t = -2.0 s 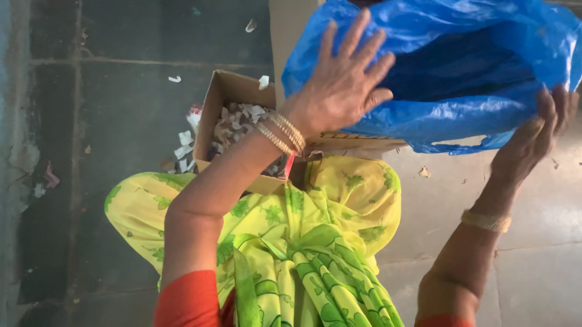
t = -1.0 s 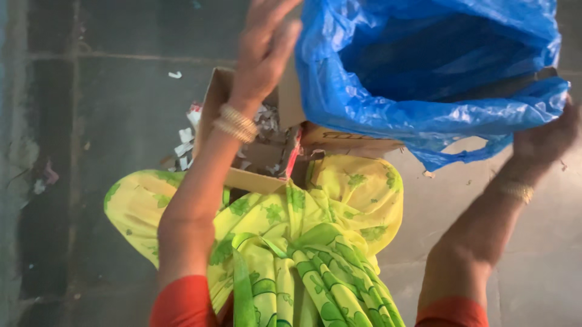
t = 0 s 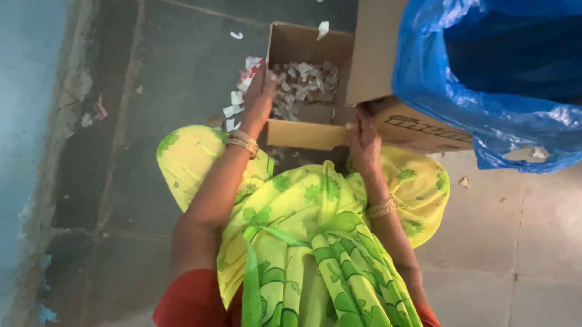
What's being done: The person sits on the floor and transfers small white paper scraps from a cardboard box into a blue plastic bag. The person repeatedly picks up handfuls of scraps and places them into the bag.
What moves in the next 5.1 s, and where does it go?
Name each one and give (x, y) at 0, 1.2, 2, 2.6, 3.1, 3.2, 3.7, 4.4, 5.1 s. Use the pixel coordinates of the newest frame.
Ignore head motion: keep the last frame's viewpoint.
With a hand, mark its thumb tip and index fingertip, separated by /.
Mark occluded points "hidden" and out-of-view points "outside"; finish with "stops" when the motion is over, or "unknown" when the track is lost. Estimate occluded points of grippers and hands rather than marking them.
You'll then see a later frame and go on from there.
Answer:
white paper scrap: (323, 30) hidden (500, 50) hidden hidden hidden hidden hidden hidden
small bunch of paper scraps: (233, 109) (233, 109) (233, 109) (233, 109) hidden hidden hidden hidden (247, 61)
left hand: (271, 77)/(267, 63) (261, 76)/(262, 72) (250, 73)/(250, 67) (244, 75)/(244, 71) (262, 105)/(237, 107) (262, 107)/(238, 105) (263, 104)/(255, 111) (262, 106)/(254, 113) (252, 86)/(254, 78)
right hand: (351, 124)/(356, 109) (323, 45)/(322, 22) (499, 76)/(529, 69) (279, 130)/(281, 115) (306, 160)/(301, 156) (307, 160)/(302, 153) (287, 174)/(279, 165) (285, 176)/(277, 170) (332, 160)/(345, 151)

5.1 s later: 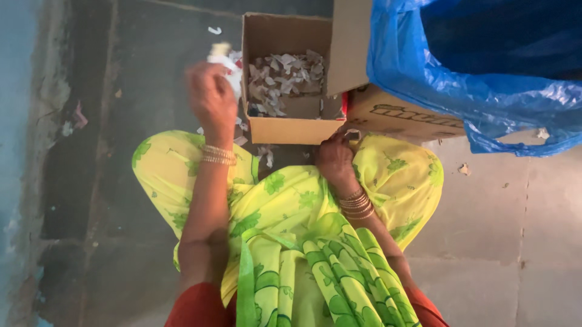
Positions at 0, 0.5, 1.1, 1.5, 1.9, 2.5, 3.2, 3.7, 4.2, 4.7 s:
small cardboard box: (293, 80) (293, 83) (299, 86) (300, 88) (302, 89) stops
handful of white paper scraps: hidden hidden hidden hidden hidden hidden hidden (290, 78) (286, 77) (397, 56)
left hand: (225, 78)/(224, 69) (272, 86)/(274, 53) (260, 88)/(259, 56) (265, 89)/(264, 57) stops
right hand: (316, 149)/(329, 140) (327, 149)/(330, 135) (323, 174)/(321, 169) (287, 87)/(290, 81) (293, 94)/(292, 91) (293, 85)/(283, 67) (338, 44)/(331, 27) (292, 98)/(287, 90) (284, 86)/(284, 80) (431, 53)/(429, 28)

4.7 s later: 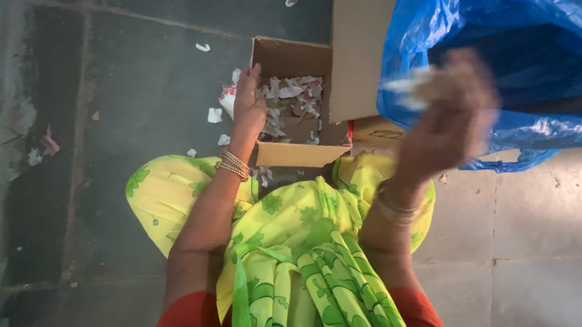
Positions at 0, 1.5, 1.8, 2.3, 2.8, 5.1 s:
right hand: (447, 86)/(451, 65) (289, 124)/(287, 111) (289, 120)/(286, 106) (349, 98)/(346, 86) (324, 99)/(322, 77) (323, 99)/(317, 79)

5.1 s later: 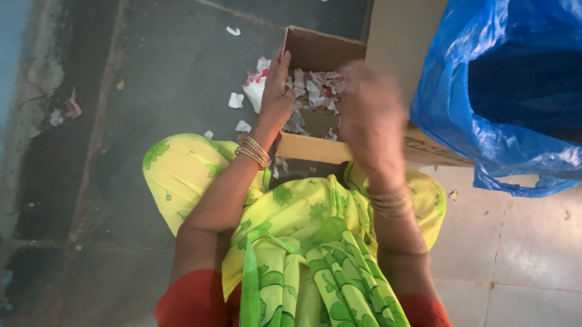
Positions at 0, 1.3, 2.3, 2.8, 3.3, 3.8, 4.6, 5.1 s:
small cardboard box: (320, 96) (314, 96) (306, 98) (308, 94) (314, 96) stops
small white paper scraps: hidden hidden hidden hidden (246, 144) (246, 144) (272, 159) (288, 168)
left hand: (287, 93)/(288, 52) (286, 95)/(286, 54) (241, 80)/(232, 64) (239, 89)/(239, 87) (234, 96)/(227, 87) (263, 140)/(264, 134) (259, 121)/(248, 118) (286, 156)/(281, 152)
right hand: (361, 98)/(360, 78) (306, 99)/(297, 85) (295, 123)/(291, 115) (291, 122)/(290, 114) (288, 146)/(286, 131) (319, 164)/(310, 150) (341, 163)/(341, 155) (297, 183)/(303, 170)

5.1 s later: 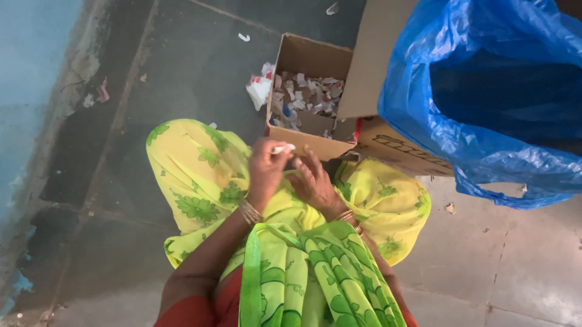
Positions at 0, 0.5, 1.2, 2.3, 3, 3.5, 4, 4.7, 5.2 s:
small white paper scraps: (283, 149) (280, 151) (304, 165) hidden hidden hidden hidden hidden hidden
left hand: (286, 148)/(282, 144) (286, 152)/(286, 147) (308, 168)/(306, 159) (316, 187)/(313, 180) (305, 199)/(302, 198) (308, 197)/(304, 197) (308, 196)/(303, 197) (309, 195)/(304, 196) (276, 169)/(276, 168)
right hand: (295, 175)/(299, 160) (310, 174)/(301, 163) (326, 170)/(324, 150) (471, 154)/(471, 144) (336, 156)/(337, 152) (327, 155)/(329, 145) (331, 154)/(334, 149) (306, 172)/(304, 163) (335, 156)/(351, 148)

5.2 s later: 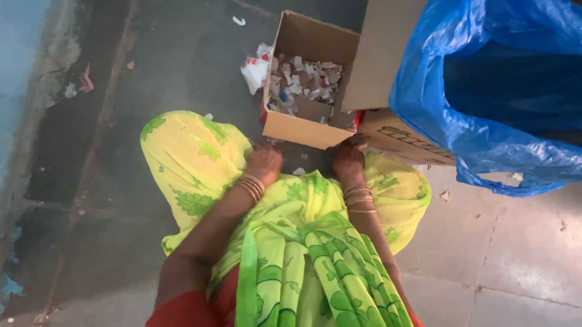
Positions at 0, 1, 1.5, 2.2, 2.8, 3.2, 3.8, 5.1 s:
small cardboard box: (312, 80) (312, 80) (312, 80) (312, 80) (319, 85) (322, 90) (327, 93) (335, 96)
left hand: (274, 163)/(273, 162) (296, 169)/(296, 164) (372, 129)/(370, 123) (355, 102)/(362, 92) (308, 81)/(311, 54) (298, 84)/(303, 60) (297, 85)/(305, 60) (299, 89)/(297, 57)
right hand: (333, 147)/(349, 139) (353, 172)/(351, 161) (459, 139)/(475, 116) (489, 149)/(487, 147) (365, 104)/(360, 94) (311, 92)/(308, 80) (297, 109)/(295, 104) (301, 86)/(304, 83)

